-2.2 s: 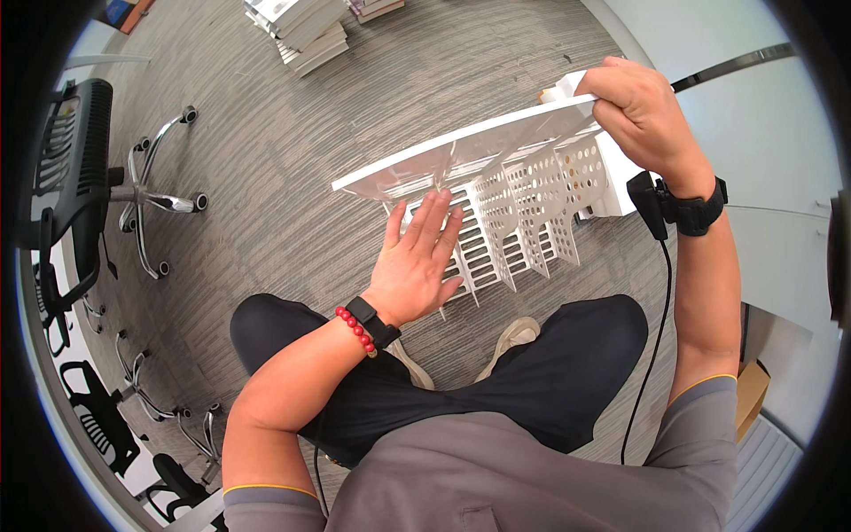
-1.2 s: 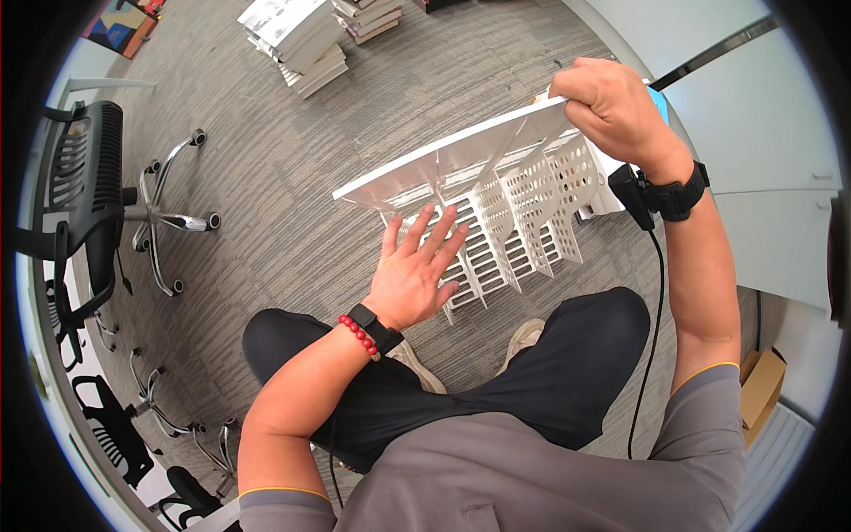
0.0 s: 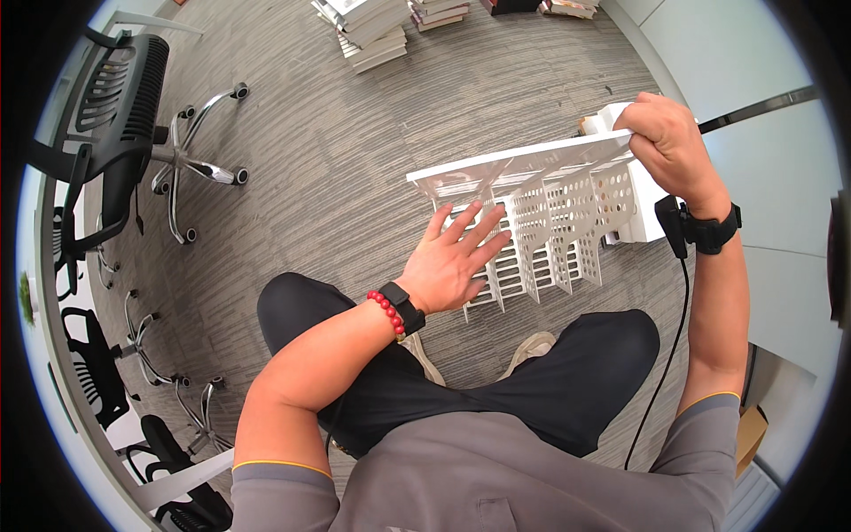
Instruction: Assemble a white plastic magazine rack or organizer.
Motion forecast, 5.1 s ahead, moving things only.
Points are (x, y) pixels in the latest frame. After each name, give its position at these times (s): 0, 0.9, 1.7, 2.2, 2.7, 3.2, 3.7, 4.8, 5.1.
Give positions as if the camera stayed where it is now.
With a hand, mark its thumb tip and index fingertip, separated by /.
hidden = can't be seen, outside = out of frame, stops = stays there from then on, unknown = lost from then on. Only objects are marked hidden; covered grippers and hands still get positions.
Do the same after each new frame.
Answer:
white plastic magazine rack: (524, 219) (528, 217) (520, 223) (518, 221) (518, 227) (525, 227) (528, 228) (534, 223) (539, 211)
right hand: (638, 130)/(635, 132) (638, 127)/(632, 127) (610, 134)/(621, 138) (598, 138)/(610, 143) (575, 158)/(581, 162) (575, 164)/(579, 165) (537, 170)/(558, 166) (558, 163)/(574, 160) (522, 209)/(539, 186)

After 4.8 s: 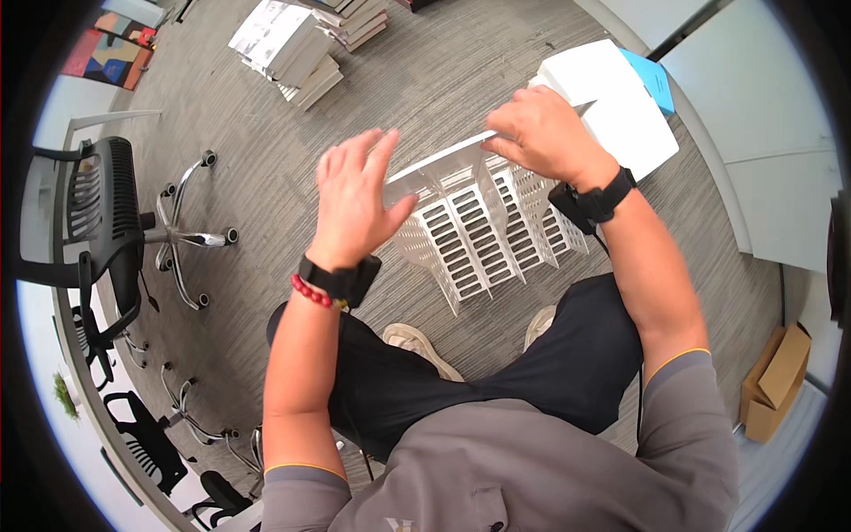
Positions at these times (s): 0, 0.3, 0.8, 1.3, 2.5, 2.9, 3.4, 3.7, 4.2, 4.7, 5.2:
white plastic magazine rack: (481, 210) (479, 198) (485, 201) (492, 202) (495, 199) (494, 204) (491, 207) (498, 207) (491, 210) (485, 217) (485, 208)
left hand: (401, 179)/(399, 142) (409, 178)/(413, 166) (415, 176)/(418, 165) (419, 179)/(420, 169) (424, 192)/(427, 179) (424, 197)/(426, 186) (418, 189)/(431, 189) (417, 189)/(429, 190) (423, 184)/(429, 183) (430, 192)/(430, 191) (434, 191)/(437, 188)
right hand: (487, 143)/(504, 135) (455, 203)/(464, 176) (459, 213)/(460, 203) (460, 216)/(460, 211) (460, 212)/(459, 207) (454, 216)/(454, 207) (453, 218)/(456, 210) (449, 223)/(459, 218) (530, 118)/(528, 96) (514, 145)/(507, 133) (525, 143)/(521, 120)

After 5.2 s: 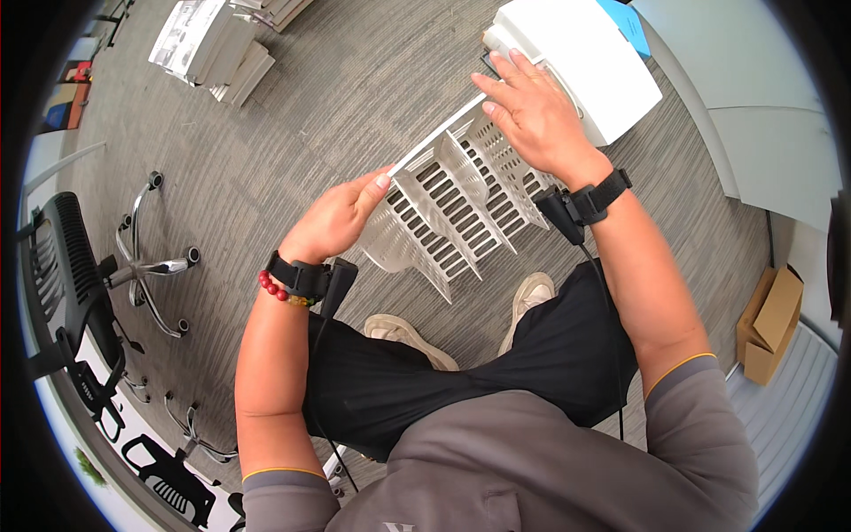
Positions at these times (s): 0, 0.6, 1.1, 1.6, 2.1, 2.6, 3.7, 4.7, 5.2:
white plastic magazine rack: (449, 189) (451, 198) (448, 196) (451, 193) (462, 188) (465, 184) (490, 176) stops
left hand: (386, 181)/(391, 172) (388, 176)/(386, 175) (360, 155)/(379, 171) (350, 184)/(363, 175) (350, 219)/(351, 212) (490, 136)/(453, 70) (506, 100)/(514, 67) (495, 98)/(511, 67) (495, 97)/(511, 68)
right hand: (488, 107)/(479, 80) (456, 110)/(453, 72) (405, 148)/(407, 115) (417, 165)/(422, 130) (414, 158)/(421, 136) (552, 118)/(551, 114) (543, 108)/(541, 113) (550, 121)/(543, 118) (552, 107)/(544, 106)

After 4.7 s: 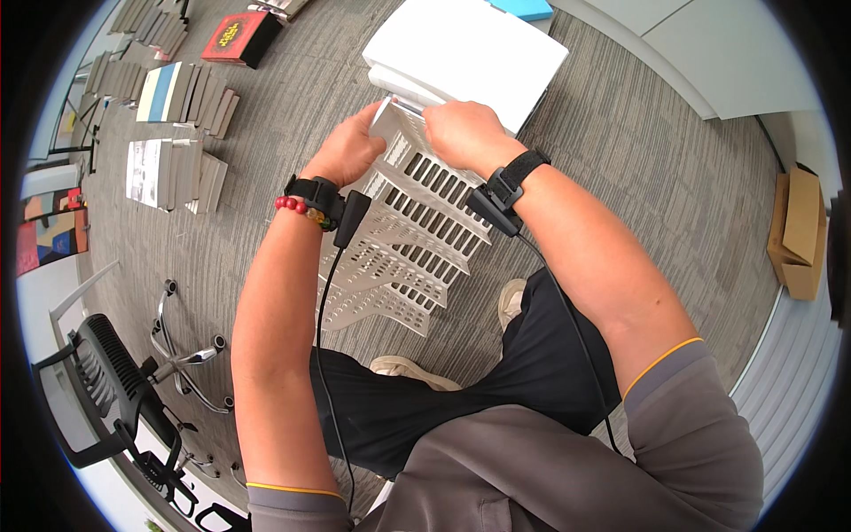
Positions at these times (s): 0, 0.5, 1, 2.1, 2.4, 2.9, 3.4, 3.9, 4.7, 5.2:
left hand: (379, 144)/(390, 104) (379, 142)/(391, 104) (379, 141)/(391, 104) (381, 141)/(394, 108) (379, 145)/(391, 110) (379, 136)/(392, 109) (381, 134)/(391, 108) (380, 131)/(389, 105) (375, 123)/(371, 121) (372, 133)/(371, 129)
right hand: (445, 137)/(441, 136) (439, 124)/(437, 124) (437, 121)/(434, 123) (431, 124)/(432, 127) (424, 122)/(429, 126) (431, 122)/(432, 125) (421, 120)/(431, 122) (424, 117)/(432, 117) (426, 123)/(424, 123) (417, 127)/(424, 126)

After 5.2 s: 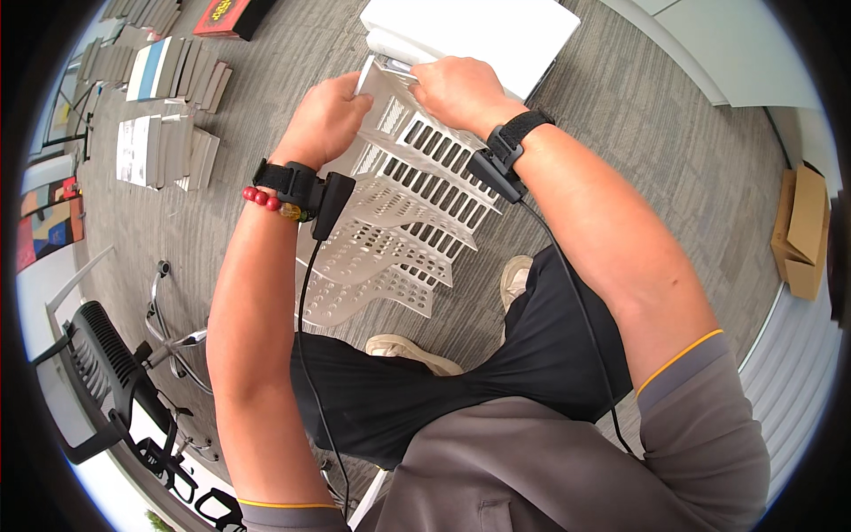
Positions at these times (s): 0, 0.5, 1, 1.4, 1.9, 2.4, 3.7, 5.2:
left hand: (369, 94)/(368, 91) (367, 96)/(363, 92) (358, 84)/(365, 94) (339, 151)/(364, 103) (339, 138)/(365, 93) (346, 137)/(361, 88) (337, 145)/(358, 112) (334, 147)/(338, 137)
right hand: (418, 90)/(425, 90) (424, 90)/(426, 92) (383, 145)/(409, 123) (404, 137)/(412, 138) (398, 135)/(415, 133) (409, 138)/(413, 142) (378, 124)/(397, 127) (377, 137)/(397, 140)

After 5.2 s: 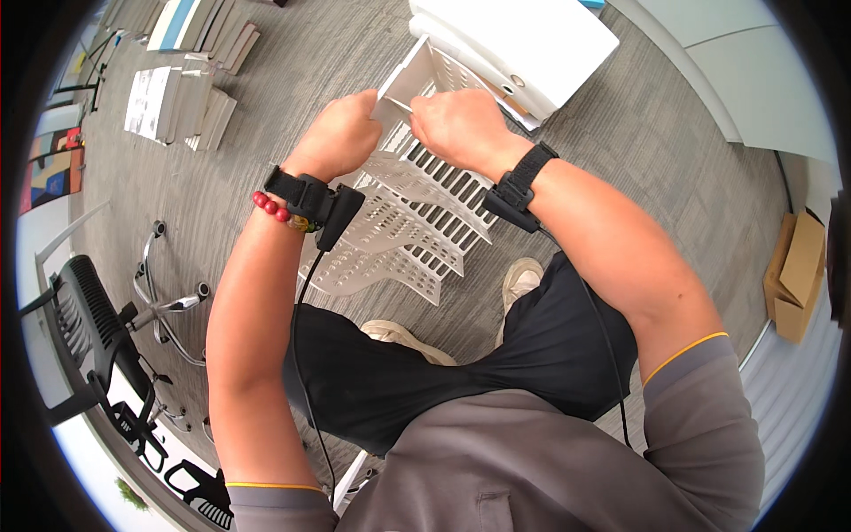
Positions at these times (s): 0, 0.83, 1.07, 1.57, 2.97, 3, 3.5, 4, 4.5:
white plastic magazine rack: (406, 177) (419, 179) (417, 179) (414, 180) (417, 178) (413, 181) (413, 181) (421, 178) (416, 195)
left hand: (370, 123)/(373, 114) (409, 76)/(407, 75) (403, 77)/(406, 73) (400, 82)/(412, 53) (366, 75)/(374, 70) (350, 88)/(359, 80) (291, 215)/(306, 188) (306, 244)/(320, 216) (311, 241)/(326, 214)
right hand: (414, 120)/(432, 126) (456, 78)/(462, 79) (451, 79)/(456, 81) (456, 90)/(452, 92) (455, 75)/(461, 72) (450, 70)/(458, 67) (401, 245)/(417, 233) (399, 307)/(417, 294) (341, 162)/(350, 137)

